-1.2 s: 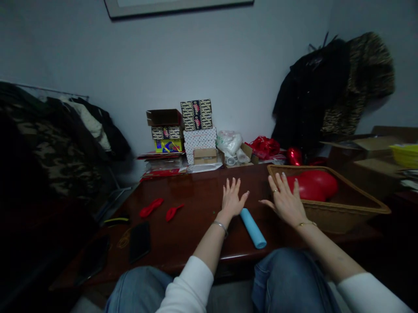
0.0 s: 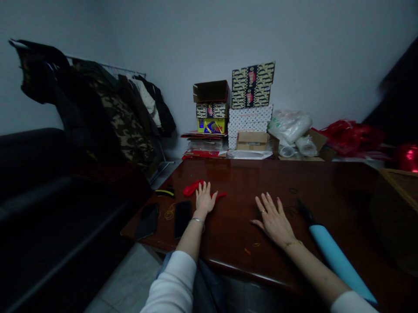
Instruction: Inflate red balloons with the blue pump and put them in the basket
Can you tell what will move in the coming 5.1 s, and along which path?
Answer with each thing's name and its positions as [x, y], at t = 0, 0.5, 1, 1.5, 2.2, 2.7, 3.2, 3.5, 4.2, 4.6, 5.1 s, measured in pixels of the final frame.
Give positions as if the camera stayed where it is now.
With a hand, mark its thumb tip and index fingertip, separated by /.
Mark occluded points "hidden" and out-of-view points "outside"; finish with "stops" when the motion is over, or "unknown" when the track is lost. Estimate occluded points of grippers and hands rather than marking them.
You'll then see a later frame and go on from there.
blue hand pump: [333, 254] [333, 254] [333, 254] [333, 254] [333, 250] [318, 244] [314, 244] [313, 243] [307, 243] [302, 242] [277, 242]
red balloon: [189, 190] [204, 188] [220, 185] [245, 210] [243, 206] [238, 202] [245, 204] [256, 216] [256, 211] [250, 204] [232, 202]
left hand: [217, 192]/[209, 183] [195, 192]/[192, 184] [217, 188]/[223, 184] [243, 210]/[244, 199] [260, 223]/[261, 216] [254, 215]/[252, 212] [261, 222]/[260, 216] [261, 224]/[262, 219] [262, 219]/[261, 204] [252, 203]/[255, 212] [240, 197]/[249, 201]
right hand: [251, 220]/[257, 197] [252, 219]/[255, 199] [279, 223]/[283, 201] [303, 231]/[311, 213] [322, 242]/[327, 229] [312, 244]/[299, 224] [308, 245]/[294, 224] [306, 245]/[292, 225] [299, 243]/[291, 223] [294, 241]/[291, 221] [271, 240]/[268, 220]

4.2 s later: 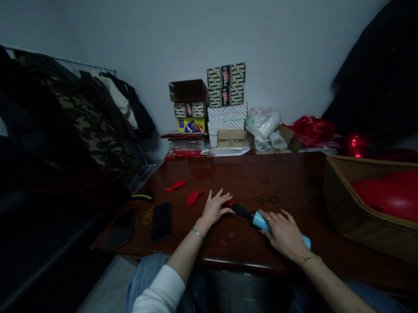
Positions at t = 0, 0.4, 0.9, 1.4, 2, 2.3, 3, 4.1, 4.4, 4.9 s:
blue hand pump: [272, 227] [268, 227] [246, 231] [228, 237] [219, 232] [230, 249] [230, 236] [238, 254] [227, 238] [247, 278]
red balloon: [229, 204] [223, 199] [207, 199] [196, 196] [192, 196] [190, 190] [201, 190] [203, 193] [201, 190] [199, 185]
left hand: [234, 211]/[234, 198] [226, 198]/[230, 206] [214, 193]/[223, 196] [203, 188]/[209, 194] [200, 186]/[205, 193] [198, 185]/[202, 191] [210, 191]/[217, 198] [211, 193]/[216, 200] [211, 191]/[215, 199] [209, 186]/[212, 193]
right hand: [265, 228]/[259, 211] [261, 227]/[258, 210] [241, 229]/[238, 212] [232, 242]/[230, 218] [225, 235]/[225, 214] [238, 249]/[236, 226] [235, 236]/[237, 215] [243, 254]/[244, 229] [231, 240]/[235, 220] [252, 272]/[252, 244]

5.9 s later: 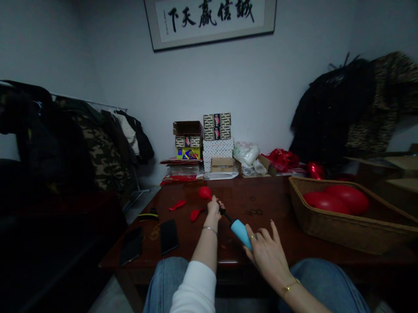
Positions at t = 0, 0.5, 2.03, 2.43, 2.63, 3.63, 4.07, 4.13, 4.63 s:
blue hand pump: [246, 237] [248, 234] [239, 230] [251, 244] [255, 246] [252, 247] [252, 241] [250, 236] [243, 237]
left hand: [215, 195]/[217, 200] [221, 197]/[224, 201] [217, 198]/[220, 203] [212, 195]/[214, 199] [213, 196]/[215, 200] [212, 200]/[214, 203] [221, 201]/[224, 206] [222, 200]/[225, 206] [213, 200]/[217, 204]
right hand: [247, 244]/[247, 225] [249, 239]/[249, 222] [240, 235]/[241, 219] [254, 249]/[252, 230] [257, 252]/[255, 232] [255, 253]/[252, 233] [254, 246]/[253, 228] [251, 242]/[250, 224] [246, 243]/[245, 225]

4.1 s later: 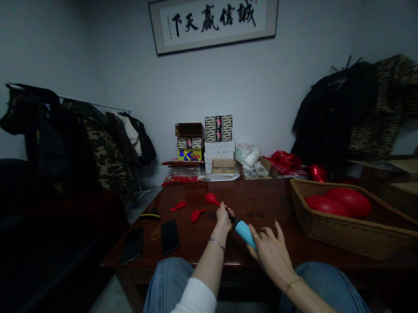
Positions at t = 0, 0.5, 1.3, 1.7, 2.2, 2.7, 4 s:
red balloon: [211, 198] [202, 199] [207, 197] [209, 203] [208, 197] hidden hidden
left hand: [223, 202]/[226, 207] [214, 201]/[217, 205] [215, 198]/[222, 205] [212, 198]/[220, 200] [216, 198]/[223, 203] unknown

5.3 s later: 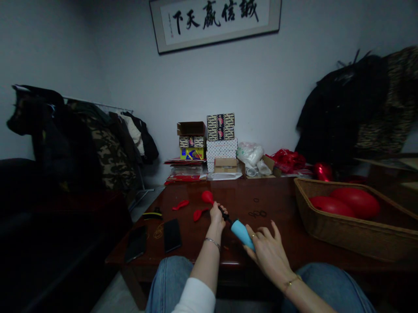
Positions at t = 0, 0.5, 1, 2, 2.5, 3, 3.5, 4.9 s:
blue hand pump: [246, 237] [260, 249] [243, 232] [252, 243] [241, 237] [257, 251] [242, 230] [238, 231]
red balloon: [207, 197] [202, 195] [210, 197] [204, 196] [206, 200] [199, 195] [212, 196] [207, 196]
left hand: [215, 200]/[218, 205] [210, 199]/[213, 202] [219, 202]/[222, 206] [214, 199]/[216, 202] [215, 201]/[217, 206] [207, 198]/[209, 200] [220, 200]/[223, 205] [218, 200]/[220, 204]
right hand: [247, 244]/[247, 226] [263, 255]/[259, 236] [244, 238]/[245, 222] [252, 248]/[252, 230] [243, 243]/[244, 226] [259, 257]/[256, 237] [242, 235]/[243, 220] [239, 235]/[240, 220]

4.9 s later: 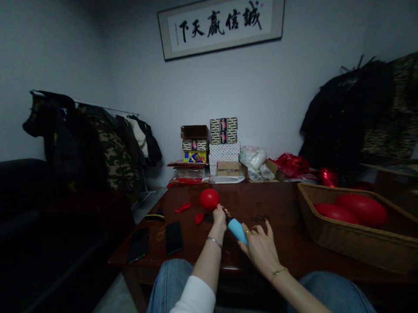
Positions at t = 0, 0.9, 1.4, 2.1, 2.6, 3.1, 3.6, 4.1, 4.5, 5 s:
blue hand pump: [240, 235] [253, 248] [243, 241] [253, 248] [244, 241] [262, 261] [244, 237] [259, 255] [260, 256] [241, 238]
left hand: [221, 203]/[223, 207] [218, 203]/[220, 206] [220, 204]/[222, 208] [221, 204]/[223, 207] [220, 205]/[222, 209] [213, 200]/[215, 204] [221, 205]/[224, 208] [216, 202]/[218, 205] [219, 204]/[222, 208] [221, 205]/[223, 209]
right hand: [242, 239]/[243, 224] [255, 253]/[254, 236] [245, 246]/[246, 230] [255, 253]/[254, 235] [245, 247]/[246, 230] [265, 270]/[261, 246] [246, 243]/[247, 228] [262, 262]/[258, 241] [262, 262]/[260, 242] [243, 242]/[244, 227]

